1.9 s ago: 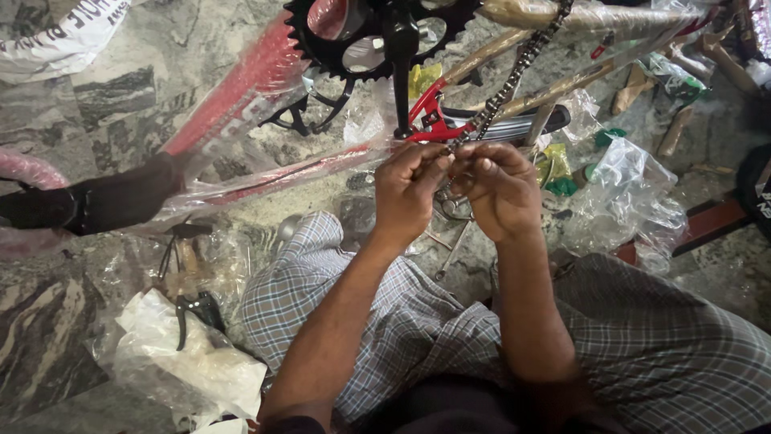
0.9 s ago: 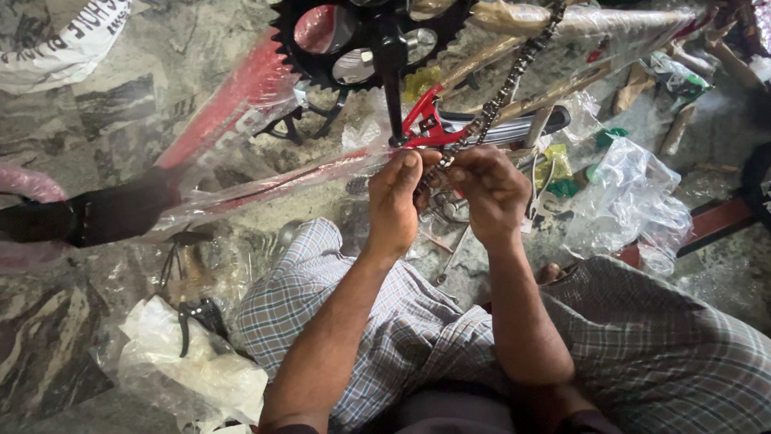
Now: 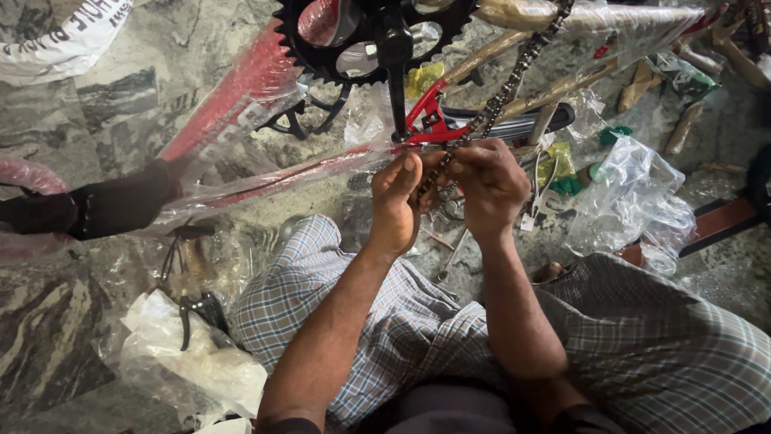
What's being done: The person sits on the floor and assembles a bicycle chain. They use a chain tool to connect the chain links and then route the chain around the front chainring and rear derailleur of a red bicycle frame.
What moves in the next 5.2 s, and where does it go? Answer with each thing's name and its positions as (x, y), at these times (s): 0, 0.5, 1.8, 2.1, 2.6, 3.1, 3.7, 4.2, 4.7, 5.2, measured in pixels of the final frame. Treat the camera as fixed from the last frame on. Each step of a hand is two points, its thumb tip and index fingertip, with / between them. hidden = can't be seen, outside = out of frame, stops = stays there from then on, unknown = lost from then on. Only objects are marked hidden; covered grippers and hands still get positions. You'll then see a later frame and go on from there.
metal bicycle chain: (496, 102) (498, 103) (496, 99) (501, 98) (509, 89) (498, 106) (508, 86) (507, 86) (504, 100) (507, 84)
steel pliers: (542, 178) (542, 178) (542, 178) (542, 178) (542, 178) (541, 183) (541, 185) (594, 158) (517, 186) (485, 206)
left hand: (411, 158)/(440, 159) (440, 183)/(443, 158) (410, 178)/(430, 162) (448, 174)/(446, 153) (440, 154)/(441, 136) (446, 157)/(447, 147) (446, 150)/(448, 137) (449, 147)/(455, 132) (447, 158)/(448, 141) (451, 156)/(451, 138)
right hand: (457, 164)/(460, 159) (460, 162)/(464, 158) (446, 166)/(457, 159) (448, 166)/(455, 154) (452, 166)/(454, 148) (530, 166)/(532, 157) (527, 197)/(535, 202) (630, 148)/(616, 158) (496, 229)/(476, 216) (496, 247)/(475, 234)

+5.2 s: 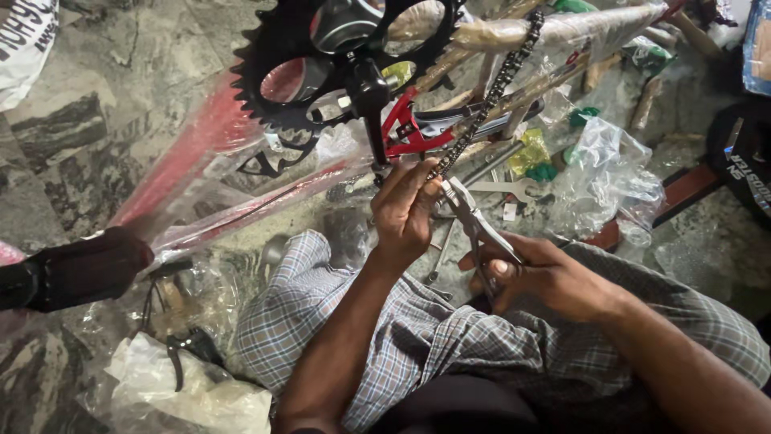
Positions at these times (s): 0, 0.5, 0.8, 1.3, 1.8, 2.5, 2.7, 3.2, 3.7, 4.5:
metal bicycle chain: (488, 102) (495, 109) (497, 107) (500, 103) (501, 110) (490, 112) (481, 117) (431, 139) outside outside
steel pliers: (475, 225) (487, 213) (488, 215) (486, 221) (499, 224) (466, 246) (470, 235) hidden hidden hidden
black chainring with crank arms: (349, 51) (349, 51) (349, 51) (349, 51) (349, 51) (349, 51) (349, 51) (349, 51) (349, 51) (338, 36)
left hand: (436, 180)/(434, 161) (440, 187)/(443, 166) (440, 186)/(441, 165) (441, 185)/(446, 165) (443, 194)/(448, 177) (441, 183)/(439, 162) (428, 184)/(426, 160) (410, 160)/(405, 128) (240, 22)/outside (257, 119)/(230, 99)
right hand: (491, 269)/(467, 253) (508, 251)/(494, 241) (508, 239)/(510, 262) (512, 247)/(471, 229) (518, 246)/(494, 247) (480, 255)/(478, 257) (487, 226)/(488, 228) (441, 122)/(444, 115) outside outside

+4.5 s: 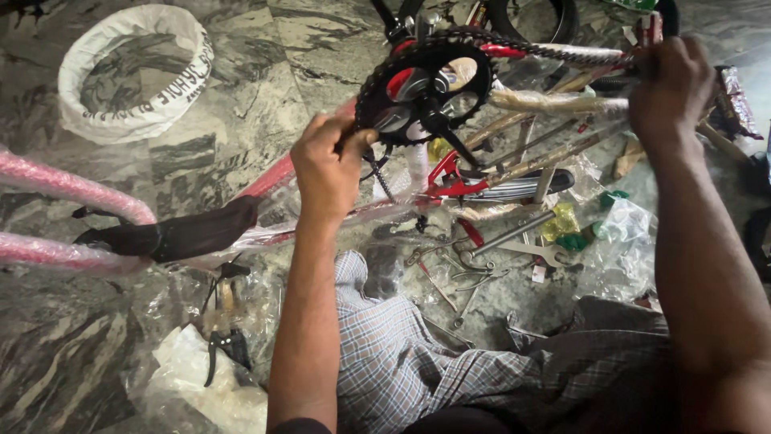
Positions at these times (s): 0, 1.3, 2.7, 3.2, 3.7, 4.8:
metal bicycle chain: (512, 46) (527, 99) (520, 77) (518, 66) (534, 76) (484, 108)
black chainring with crank arms: (426, 93) (409, 102) (440, 89) (446, 85) (455, 98) (468, 141)
left hand: (370, 132)/(359, 118) (354, 166)/(362, 161) outside/(410, 45) (377, 54)/(381, 67) (437, 125)/(467, 111) (441, 149)/(501, 109)
right hand: (656, 72)/(651, 71) (668, 109)/(665, 100) (520, 94)/(530, 78) (533, 45)/(534, 47) (477, 17)/(490, 20) (494, 76)/(496, 61)

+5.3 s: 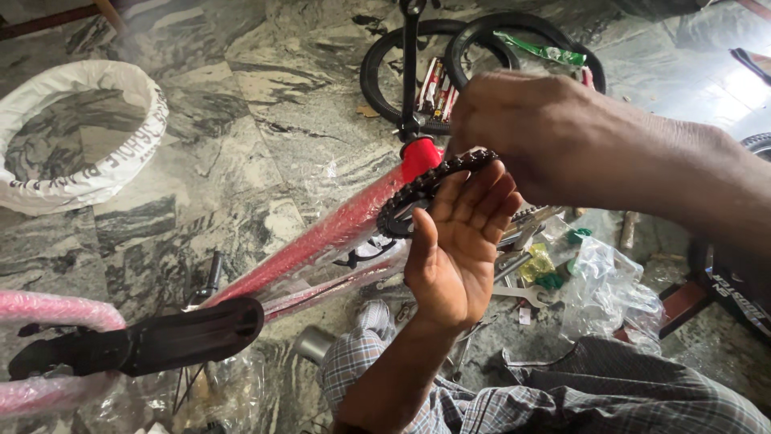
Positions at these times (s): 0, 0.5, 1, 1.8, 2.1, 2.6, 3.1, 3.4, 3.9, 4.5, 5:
metal bicycle chain: (455, 164) (448, 175) (454, 185) (456, 182) (452, 182) (463, 176) (462, 195) stops
black chainring with crank arms: (436, 195) (428, 200) (424, 206) (423, 206) (422, 207) (432, 205) (437, 174) stops
left hand: (413, 215)/(464, 169) (396, 219)/(456, 172) (404, 220)/(457, 178) (407, 219)/(459, 176) (408, 218)/(462, 174) (431, 226)/(472, 180) (477, 232)/(491, 233) (415, 242)/(417, 240) (384, 247)/(370, 235) (528, 283)/(527, 282) (515, 279)/(517, 292)
right hand: (484, 147)/(458, 147) (461, 156)/(450, 136) (469, 163)/(469, 149) (460, 168)/(461, 150) (452, 166)/(456, 137) (468, 147)/(453, 150) (541, 240)/(533, 243) (462, 278)/(459, 271) (460, 283)/(456, 280) (552, 268)/(549, 266) (555, 310)/(552, 310)

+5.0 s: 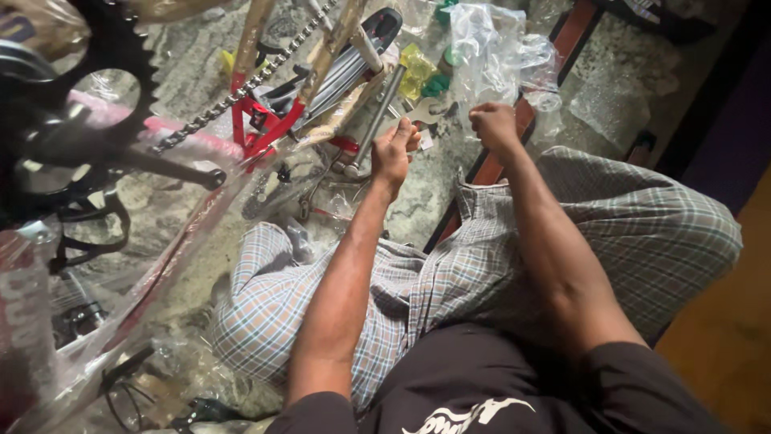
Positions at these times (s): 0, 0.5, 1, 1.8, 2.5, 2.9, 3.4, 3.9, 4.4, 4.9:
clear plastic bag: (500, 60) (511, 58) (503, 80) stops
flat open-ended wrench: (419, 113) (419, 113) (419, 113) (419, 113) (419, 113) (419, 113) (397, 124) (398, 147) (399, 160) (399, 160)
grey metal tube: (379, 115) (379, 115) (379, 115) (379, 115) (379, 115) (379, 115) (379, 115) (376, 112) (398, 122) (405, 140)
red Y-shaped socket wrench: hidden hidden (406, 136) (406, 136) (406, 136) (406, 136) (406, 136) (406, 136) (412, 131) (417, 152)
left hand: (404, 121)/(417, 130) (401, 133)/(411, 149) (402, 151)/(410, 167) (363, 145)/(377, 156) (374, 180)/(375, 180) (359, 139)/(360, 135) (339, 125)/(340, 126) (363, 160)/(353, 144) (371, 169)/(367, 160) (376, 136)/(370, 131)
right hand: (473, 116)/(470, 116) (483, 125)/(501, 102) (493, 151)/(496, 144) (399, 233)/(395, 229) (411, 190)/(413, 179) (421, 157)/(429, 141) (414, 155)/(416, 142) (422, 172)/(426, 173) (432, 162)/(433, 163) (426, 165)/(426, 166)

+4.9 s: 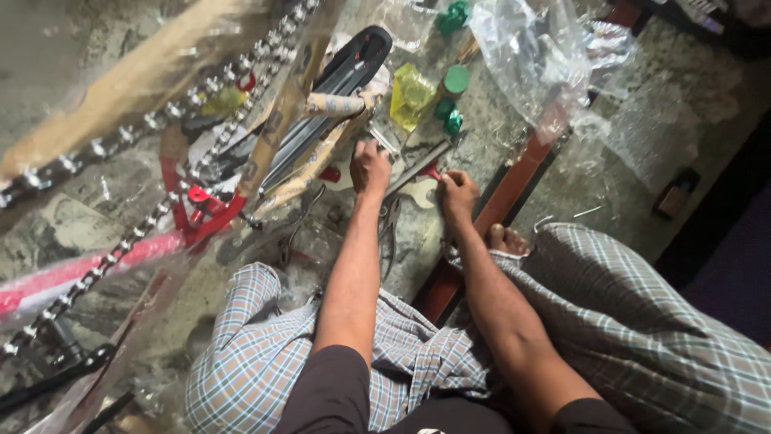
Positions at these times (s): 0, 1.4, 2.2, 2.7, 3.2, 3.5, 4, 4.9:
yellow plastic packet: (411, 96) (411, 96) (411, 96) (412, 118) (419, 136) (424, 161) (417, 185) (426, 191)
red Y-shaped socket wrench: (432, 172) (435, 192) (435, 192) (435, 192) (435, 192) (435, 192) hidden hidden
left hand: (385, 150)/(378, 144) (305, 138)/(323, 148) (338, 148)/(353, 154) (350, 152)/(356, 161) (330, 129)/(336, 129) (359, 137)/(361, 141) (383, 152)/(378, 154) (381, 135)/(365, 128)
right hand: (445, 176)/(445, 177) (338, 197)/(336, 182) (431, 128)/(428, 123) (426, 156)/(412, 133) (427, 171)/(419, 162) (426, 131)/(419, 126) (422, 176)/(424, 167) (407, 159)/(407, 150)

